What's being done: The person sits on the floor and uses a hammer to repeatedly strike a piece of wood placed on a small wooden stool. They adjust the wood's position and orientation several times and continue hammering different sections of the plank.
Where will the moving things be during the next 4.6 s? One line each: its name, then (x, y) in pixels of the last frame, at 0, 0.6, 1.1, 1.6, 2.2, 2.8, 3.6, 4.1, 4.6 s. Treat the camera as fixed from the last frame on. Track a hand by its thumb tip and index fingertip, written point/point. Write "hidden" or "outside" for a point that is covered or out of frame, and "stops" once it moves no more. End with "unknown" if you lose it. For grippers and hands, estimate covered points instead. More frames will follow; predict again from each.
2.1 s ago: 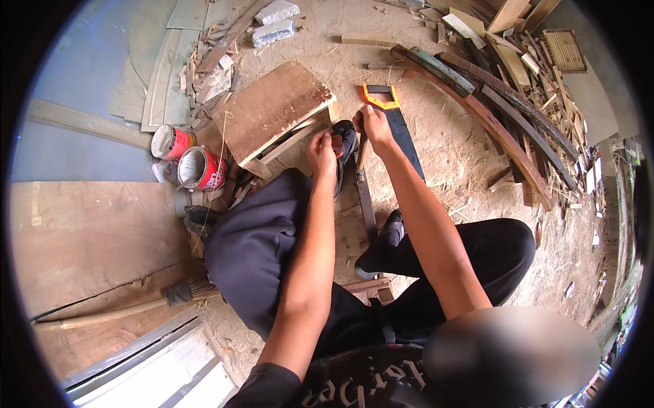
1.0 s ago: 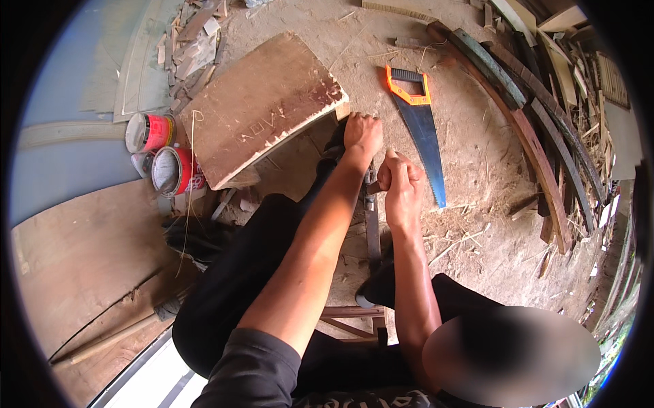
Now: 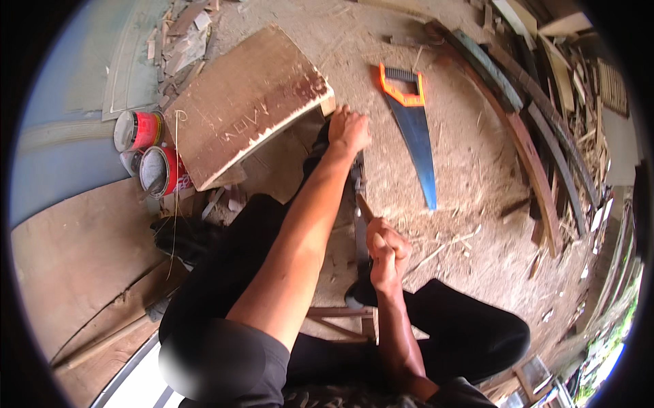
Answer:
claw hammer with wooden handle: (367, 212) (373, 206) (368, 208) (366, 211) (369, 272) (347, 263) (352, 272) (335, 268) (394, 281)
left hand: (364, 133)/(359, 126) (369, 122)/(364, 119) (366, 121)/(361, 113) (364, 119)/(363, 116) (363, 141)/(360, 152) (315, 237)/(334, 243) (206, 255)/(214, 236) (142, 198)/(152, 192) (375, 182)/(348, 163)
right hand: (373, 237)/(380, 250) (361, 225)/(376, 231) (368, 233)/(372, 241) (365, 237)/(368, 239) (361, 301)/(376, 283) (347, 293)/(357, 278) (336, 281)/(341, 281) (319, 285)/(328, 283) (374, 293)/(378, 295)

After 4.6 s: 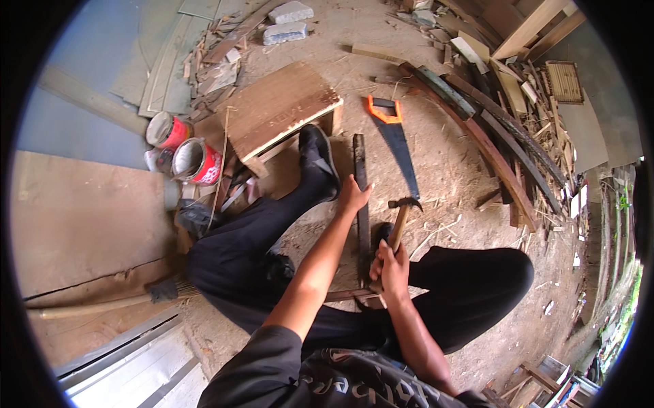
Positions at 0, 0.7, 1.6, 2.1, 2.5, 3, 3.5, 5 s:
claw hammer with wooden handle: (398, 228) (400, 241) (396, 235) (415, 224) (429, 210) (434, 210) (415, 185) (397, 197)
short dark wooden plank: (363, 207) (353, 207) (344, 212) (356, 218) (365, 225) (370, 226) (367, 219) (351, 215)
left hand: (371, 184)/(350, 173) (343, 177)/(362, 193) (333, 181)/(354, 194) (347, 196)/(361, 201) (359, 207)/(374, 217) (368, 206)/(378, 217) (373, 193)/(377, 198) (352, 184)/(359, 191)
right hand: (383, 242)/(386, 246) (384, 256)/(388, 257) (391, 259)/(390, 250) (427, 231)/(424, 235) (441, 209)/(444, 213) (444, 208)/(450, 213) (435, 209)/(440, 205) (413, 203)/(428, 209)

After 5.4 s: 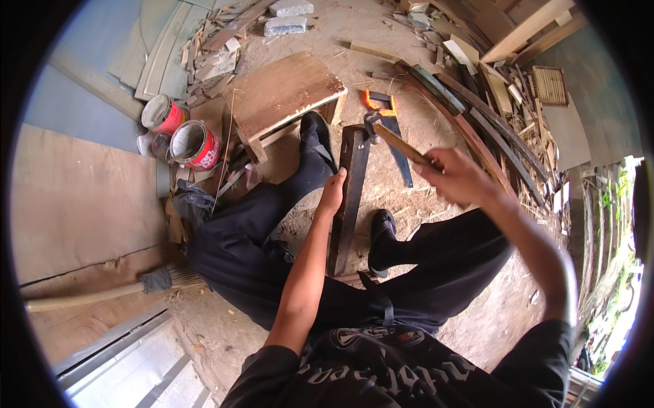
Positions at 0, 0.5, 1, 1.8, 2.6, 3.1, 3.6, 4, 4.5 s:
claw hammer with wooden handle: (404, 148) (371, 166) (369, 160) (368, 160) (363, 175) (358, 174) (370, 170) (369, 137) (375, 141)
short dark wooden plank: (348, 198) (334, 197) (337, 197) (337, 197) (335, 200) (336, 199) (333, 199) (336, 200) (340, 200)
left hand: (341, 168)/(348, 184) (322, 167)/(331, 181) (325, 167)/(336, 176) (324, 168)/(341, 178) (320, 170)/(335, 179) (326, 166)/(339, 175) (318, 167)/(331, 169) (322, 168)/(335, 165) (324, 167)/(339, 167)
right hand: (417, 168)/(424, 174) (373, 192)/(378, 186) (371, 186)/(379, 173) (374, 184)/(383, 171) (356, 193)/(362, 192) (348, 199)/(360, 191) (354, 192)/(372, 183) (342, 152)/(351, 148) (349, 154)/(355, 148)

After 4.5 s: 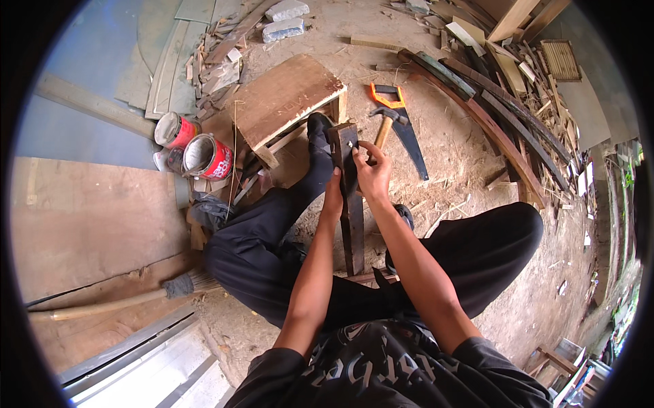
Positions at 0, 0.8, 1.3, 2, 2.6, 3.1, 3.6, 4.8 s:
claw hammer with wooden handle: (381, 137) (388, 136) (389, 171) (385, 119) (376, 119) (379, 110) (380, 124) (397, 186)
short dark wooden plank: (352, 199) (348, 197) (347, 200) (356, 201) (356, 197) (351, 196) (365, 191) (337, 208)
left hand: (333, 167)/(349, 166) (331, 168)/(345, 168) (334, 173)/(350, 174) (348, 173)/(361, 179) (349, 159)/(356, 174) (344, 188)/(344, 187) (365, 211)/(360, 206) (334, 143)/(350, 144)
right hand: (355, 153)/(361, 146) (379, 152)/(383, 140) (398, 170)/(383, 174) (376, 99)/(376, 111) (399, 56)/(374, 77) (390, 58)/(384, 62) (381, 77)/(377, 86) (478, 180)/(459, 205)

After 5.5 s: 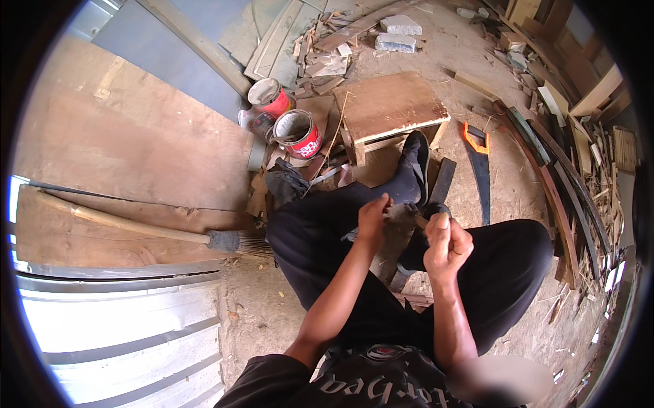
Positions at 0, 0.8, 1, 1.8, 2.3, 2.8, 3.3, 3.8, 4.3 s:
claw hammer with wooden handle: (419, 220) (479, 237) (488, 244) (502, 246) (475, 191) (470, 175) (470, 172) (466, 171) (469, 184)
short dark wooden plank: (433, 204) (428, 219) (427, 219) (436, 225) (437, 222) (444, 212) (444, 210) (442, 208) (438, 214)
left hand: (384, 192)/(389, 199) (426, 216)/(417, 212) (424, 228)/(408, 220) (431, 234)/(422, 226) (434, 195)/(432, 193) (445, 214)/(439, 203) (445, 213)/(439, 202) (442, 206)/(435, 200) (423, 195)/(425, 194)
right hand: (440, 216)/(435, 236) (517, 228)/(502, 247) (521, 240)/(509, 256) (534, 242)/(521, 257) (503, 156)/(498, 166) (488, 129)/(482, 140) (492, 135)/(485, 144) (485, 139)/(481, 150) (493, 172)/(486, 188)

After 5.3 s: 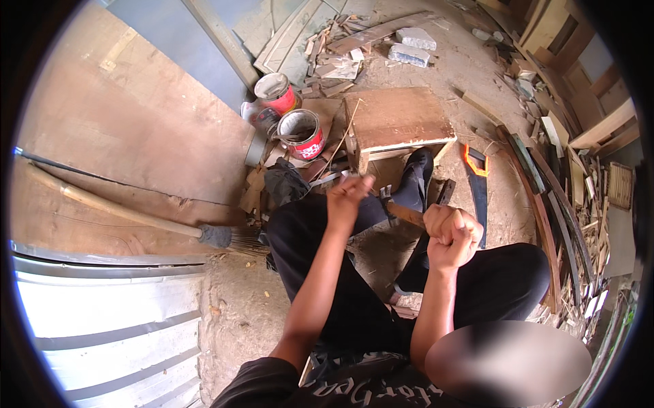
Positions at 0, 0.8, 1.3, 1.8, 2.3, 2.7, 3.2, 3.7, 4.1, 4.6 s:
claw hammer with wooden handle: (409, 214) (490, 249) (549, 305) (521, 302) (516, 300) (490, 290) (485, 292) (494, 291) (490, 291) (489, 293)
short dark wooden plank: (431, 224) (431, 224) (421, 238) (467, 186) (453, 177) (474, 195) (487, 183) (486, 143) (467, 160) (483, 165)
left hand: (368, 180)/(370, 180) (413, 201)/(411, 201) (424, 252)/(410, 234) (454, 182)/(452, 176) (418, 146)/(430, 140) (420, 158)/(431, 148) (455, 158)/(454, 147) (472, 181)/(466, 163) (458, 200)/(451, 187) (466, 205)/(461, 189)
right hand: (461, 217)/(448, 241) (540, 240)/(519, 254) (573, 314)/(560, 319) (549, 308)/(536, 317) (536, 292)/(524, 303) (479, 278)/(489, 266) (496, 270)/(502, 266) (497, 276)/(502, 271) (494, 274)/(496, 270) (496, 273)/(495, 270)

